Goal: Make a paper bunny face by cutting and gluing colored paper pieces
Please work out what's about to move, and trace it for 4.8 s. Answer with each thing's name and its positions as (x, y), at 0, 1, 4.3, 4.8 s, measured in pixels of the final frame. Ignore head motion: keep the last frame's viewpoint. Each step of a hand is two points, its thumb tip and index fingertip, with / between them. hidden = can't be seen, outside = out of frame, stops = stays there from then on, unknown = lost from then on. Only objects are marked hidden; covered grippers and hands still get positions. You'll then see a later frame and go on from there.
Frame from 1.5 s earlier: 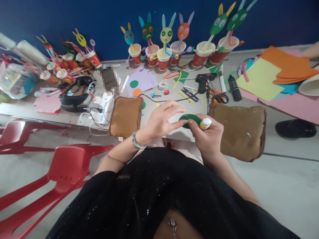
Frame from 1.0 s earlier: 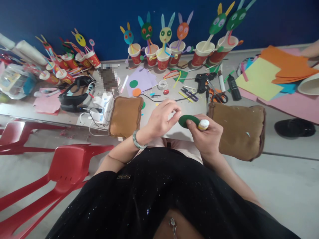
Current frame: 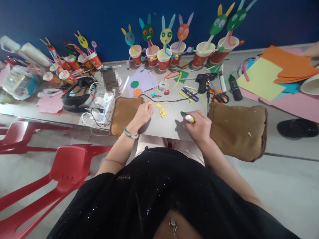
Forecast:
green paper oval face: (184, 116) (172, 116) (179, 122) (179, 120)
yellow glue pen: (190, 119) (178, 127) (206, 110) (196, 113)
left hand: (152, 104)/(149, 112) (149, 108)/(153, 106) (180, 136)/(179, 128) (180, 136)/(180, 125)
right hand: (185, 117)/(182, 117) (178, 128)/(171, 122) (192, 112)/(193, 105) (190, 117)/(196, 112)

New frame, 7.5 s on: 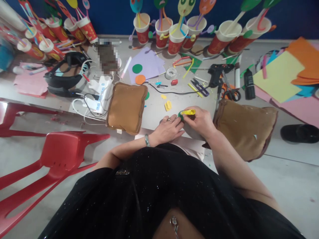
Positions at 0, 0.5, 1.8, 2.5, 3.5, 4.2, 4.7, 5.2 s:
green paper oval face: (181, 116) (184, 116) (183, 116) (183, 116) (184, 116) (183, 116) (184, 114) (186, 107)
yellow glue pen: (188, 112) (200, 114) (200, 113) (197, 114) (202, 110) (191, 114) (206, 109) (206, 95)
left hand: (184, 130)/(181, 124) (183, 130)/(183, 122) (183, 130)/(183, 122) (183, 130)/(183, 122) (183, 130)/(183, 123) (183, 130)/(182, 123) (183, 130)/(183, 120) (187, 125)/(180, 115)
right hand: (183, 115)/(183, 112) (194, 115)/(195, 113) (194, 113)/(196, 112) (191, 116)/(191, 114) (194, 110)/(196, 109) (186, 115)/(186, 114) (197, 108)/(200, 108) (198, 97)/(201, 95)

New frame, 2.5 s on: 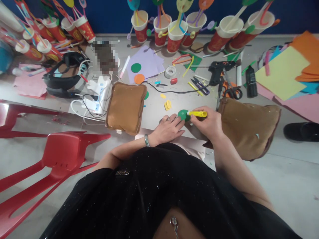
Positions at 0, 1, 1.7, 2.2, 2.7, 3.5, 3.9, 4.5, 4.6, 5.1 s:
green paper oval face: (183, 116) (184, 115) (183, 115) (184, 114) (186, 106) (186, 101) stops
yellow glue pen: (197, 114) (202, 109) (191, 113) (207, 108) (206, 94) (195, 97) (193, 96) (203, 94) stops
left hand: (183, 130)/(183, 121) (183, 130)/(183, 122) (183, 129)/(182, 123) (183, 130)/(183, 120) (187, 125)/(180, 115) (190, 121)/(186, 106) (189, 123)/(186, 106) stops
right hand: (191, 115)/(192, 114) (194, 109)/(196, 108) (186, 114)/(186, 113) (197, 107)/(200, 107) (198, 95)/(201, 94) (188, 99)/(190, 96) (187, 98)/(188, 96) (195, 95)/(198, 94) (194, 97)/(197, 95) (193, 98)/(195, 95)

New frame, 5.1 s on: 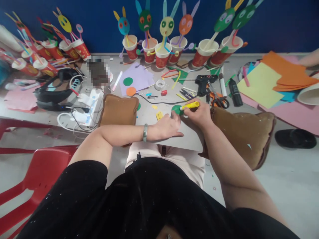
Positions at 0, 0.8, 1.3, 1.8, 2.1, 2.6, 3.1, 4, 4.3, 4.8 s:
yellow glue pen: (190, 105) (191, 108) (198, 104) (202, 103) (201, 104) (204, 105) (192, 106) (192, 90) (180, 83) (180, 83)
left hand: (182, 135)/(178, 116) (184, 137)/(179, 117) (182, 138)/(178, 116) (182, 138)/(178, 118) (181, 138)/(178, 120) (182, 139)/(178, 121) (182, 140)/(179, 120) (181, 138)/(177, 119) (181, 138)/(177, 119) (182, 138)/(176, 125)
right hand: (183, 109)/(185, 106) (185, 110)/(187, 109) (192, 106)/(198, 102) (197, 105)/(206, 102) (195, 106)/(203, 105) (194, 108)/(206, 102) (192, 106)/(196, 104) (188, 95)/(191, 90) (178, 87)/(180, 83) (161, 103)/(160, 103)

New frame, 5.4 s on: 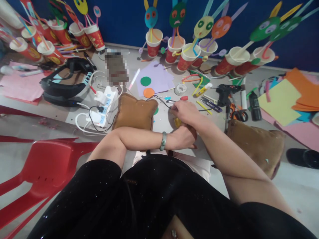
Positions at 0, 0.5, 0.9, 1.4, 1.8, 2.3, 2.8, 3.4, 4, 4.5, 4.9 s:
small yellow paper eye piece: (173, 113) (173, 113) (177, 110) (183, 107) (202, 112) (193, 117) stops
left hand: (197, 146)/(191, 132) (198, 146)/(192, 129) (197, 146)/(192, 133) (198, 146)/(194, 127) stops
right hand: (172, 111)/(171, 112) (183, 108)/(180, 108) (173, 110)/(172, 111) (184, 107)/(184, 107) (198, 112)/(203, 114) (190, 117)/(194, 119) (191, 116)/(194, 118) (191, 117)/(195, 119) (194, 118)/(197, 118) (201, 122)/(192, 118) (199, 122)/(192, 119)

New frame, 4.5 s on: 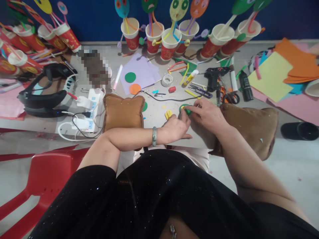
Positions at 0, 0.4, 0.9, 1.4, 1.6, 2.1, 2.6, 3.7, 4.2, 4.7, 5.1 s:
small yellow paper eye piece: (164, 107) (164, 107) (164, 107) (171, 103) (174, 101) (198, 106) (191, 109) (189, 108) stops
left hand: (190, 135)/(187, 115) (190, 135)/(186, 116) (191, 134)/(185, 121) (191, 133)/(185, 121) (192, 134)/(187, 117) stops
right hand: (193, 111)/(184, 108) (190, 111)/(184, 109) (167, 104)/(165, 106) (165, 105)/(163, 106) (174, 102)/(172, 103) (197, 106)/(199, 102) (186, 109)/(191, 108) (187, 108)/(188, 107) (196, 111)/(189, 110) (194, 114)/(187, 109) (194, 114)/(186, 108)

